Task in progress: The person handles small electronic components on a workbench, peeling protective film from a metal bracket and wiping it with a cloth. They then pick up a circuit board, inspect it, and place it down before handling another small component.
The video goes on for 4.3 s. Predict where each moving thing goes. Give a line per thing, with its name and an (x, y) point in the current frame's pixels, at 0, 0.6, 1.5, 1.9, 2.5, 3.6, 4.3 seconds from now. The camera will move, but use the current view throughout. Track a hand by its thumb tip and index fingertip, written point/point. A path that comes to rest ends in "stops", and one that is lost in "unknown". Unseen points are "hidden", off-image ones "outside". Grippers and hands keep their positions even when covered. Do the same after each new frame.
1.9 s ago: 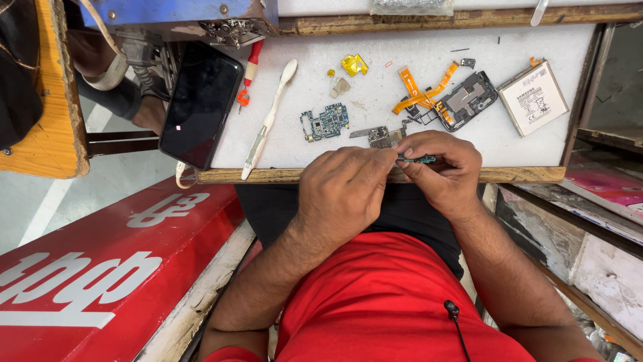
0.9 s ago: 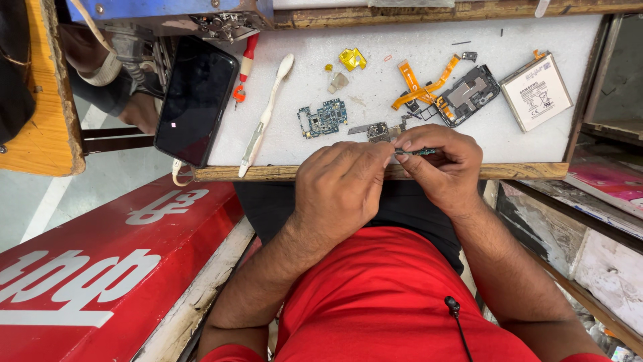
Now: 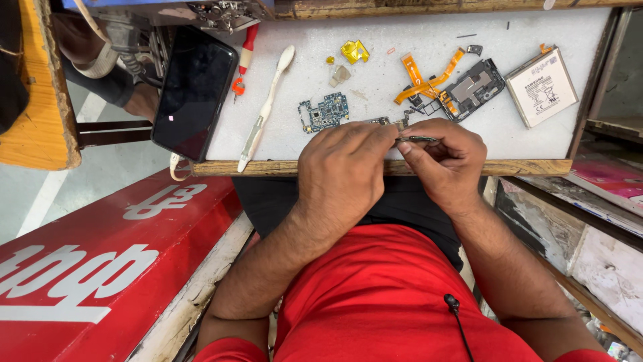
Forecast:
small teal charging board: (419, 139) (420, 129) (420, 122) (424, 120) (429, 118) (430, 143) (433, 144)
left hand: (381, 145)/(390, 128) (388, 133)/(395, 119) (386, 139)/(392, 122) (394, 127)/(397, 113) (388, 128)/(397, 114) (391, 149)/(396, 136) (399, 154)/(407, 137)
right hand: (406, 144)/(410, 132) (407, 137)/(411, 123) (405, 127)/(410, 116) (410, 126)/(413, 114) (413, 126)/(415, 115) (413, 146)/(419, 140) (411, 145)/(415, 139)

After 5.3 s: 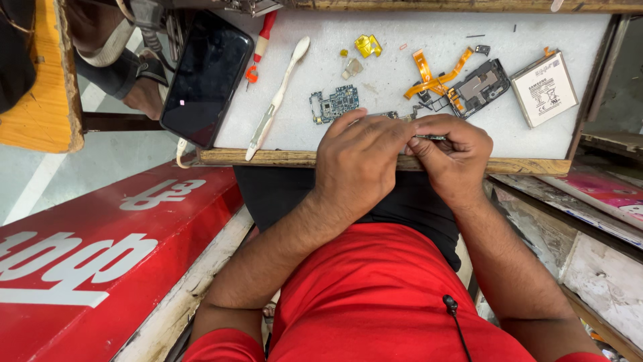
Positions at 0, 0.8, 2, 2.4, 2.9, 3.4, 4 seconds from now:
small teal charging board: (430, 137) (434, 143) (429, 136) (424, 131) hidden hidden (389, 96)
white toothbrush: (276, 99) (276, 99) (280, 87) (246, 95) stops
left hand: (399, 136)/(412, 120) (406, 146)/(410, 135) (293, 97)/(295, 76) (332, 118)/(324, 95) (420, 328)/(430, 321) (408, 314)/(429, 301) (372, 115)/(377, 96)
right hand: (411, 139)/(415, 129) (412, 141)/(419, 136) (417, 144)/(424, 126) (424, 140)/(433, 115) (450, 138)/(450, 120) (496, 124)/(483, 123) (460, 132)/(458, 126)

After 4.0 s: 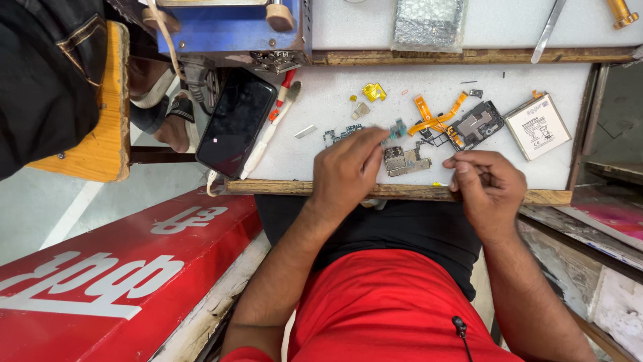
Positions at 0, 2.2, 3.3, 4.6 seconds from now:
small teal charging board: (395, 131) (377, 104) stops
white and orange box: hidden hidden (457, 196) (441, 177)
right hand: (465, 163)/(462, 157) (460, 161)/(451, 155) (423, 197)/(482, 170) (426, 189)/(476, 152)

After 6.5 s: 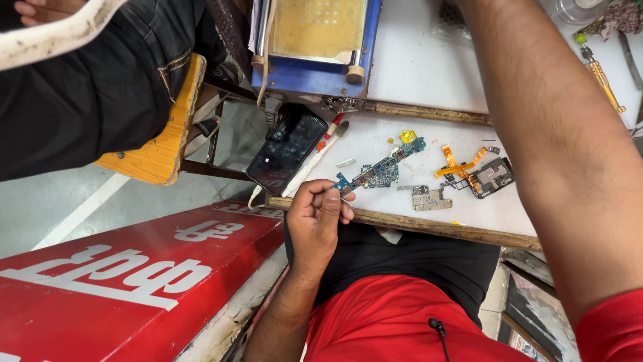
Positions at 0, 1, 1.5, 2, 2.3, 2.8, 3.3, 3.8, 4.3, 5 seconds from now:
long narrow blue circuit board: (380, 166) (412, 187) (416, 184) (413, 197) (411, 208) (413, 207) (419, 205) (410, 205) (435, 193) (426, 203)
flat grey metal blade: (406, 188) (406, 188) (406, 188) (406, 188) (406, 188) (406, 188) (393, 187) (381, 186) (368, 186) (395, 208)
wide blue circuit board: (381, 176) (381, 176) (381, 176) (381, 176) (381, 176) (382, 164) (360, 164) stops
left hand: (334, 193)/(336, 186) (380, 188)/(383, 176) (373, 184)/(376, 176) (378, 198)/(381, 187) (377, 198)/(375, 185) (391, 186)/(384, 166) (399, 187)/(408, 177) (405, 173)/(406, 165) (364, 190)/(361, 184) (393, 213)/(390, 208)

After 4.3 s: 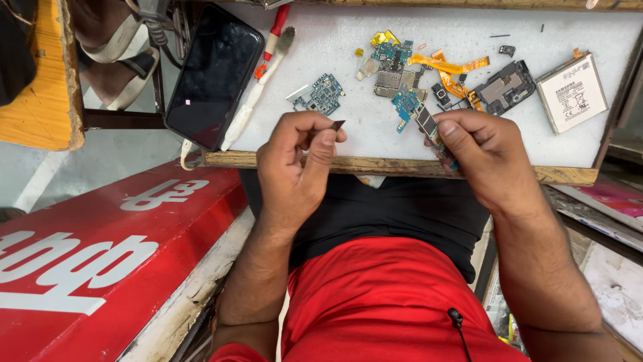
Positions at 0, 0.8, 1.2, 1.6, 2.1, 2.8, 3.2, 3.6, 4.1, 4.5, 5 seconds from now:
long narrow blue circuit board: (426, 124) (415, 138) (419, 121) (447, 136) (440, 143) (440, 143) (431, 138) (416, 141) (427, 142) (425, 144) (432, 145)
flat grey metal blade: (336, 126) (374, 151) (380, 141) (420, 149) hidden hidden hidden hidden hidden (410, 150) hidden
left hand: (332, 132)/(328, 123) (373, 157)/(368, 152) (380, 145)/(383, 132) (412, 156)/(412, 138) (417, 152)/(414, 136) (416, 162)/(421, 142) (403, 154)/(405, 127) (392, 152)/(392, 140) (403, 156)/(409, 137) (406, 156)/(409, 150) (410, 164)/(415, 142)
right hand: (444, 126)/(428, 130) (430, 147)/(422, 130) (428, 143)/(422, 120) (445, 156)/(435, 149) (434, 162)/(429, 152) (453, 147)/(427, 158) (436, 148)/(420, 149) (417, 147)/(410, 153) (427, 148)/(422, 159) stops

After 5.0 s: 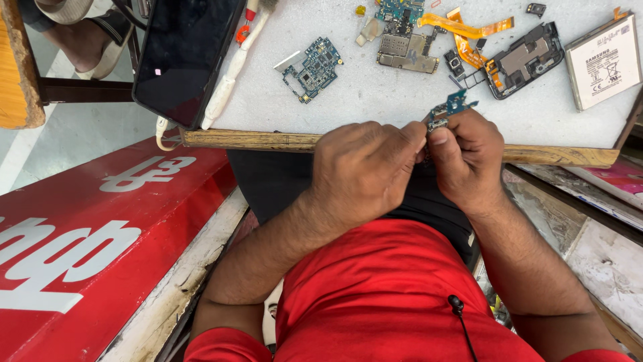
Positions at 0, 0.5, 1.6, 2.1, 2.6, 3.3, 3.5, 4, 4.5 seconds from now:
long narrow blue circuit board: (438, 123) (443, 117) (424, 98) (424, 102) (423, 99) (421, 104) (419, 99) (450, 101) (451, 98)
flat grey metal blade: hidden hidden hidden (422, 101) hidden hidden hidden (373, 104) (425, 120)
left hand: (416, 146)/(422, 121) (418, 139)/(421, 120) (416, 96)/(408, 87) (416, 103)/(409, 96) (419, 105)/(410, 95) (414, 104)/(413, 93) (409, 107)/(404, 89) (363, 112)/(359, 96) (417, 130)/(428, 109)
right hand: (435, 130)/(428, 137) (443, 121)/(429, 130) (413, 115)/(422, 80) (416, 117)/(419, 93) (415, 117)/(419, 89) (413, 122)/(407, 98) (422, 115)/(409, 88) (459, 104)/(434, 86) (464, 100)/(442, 84)

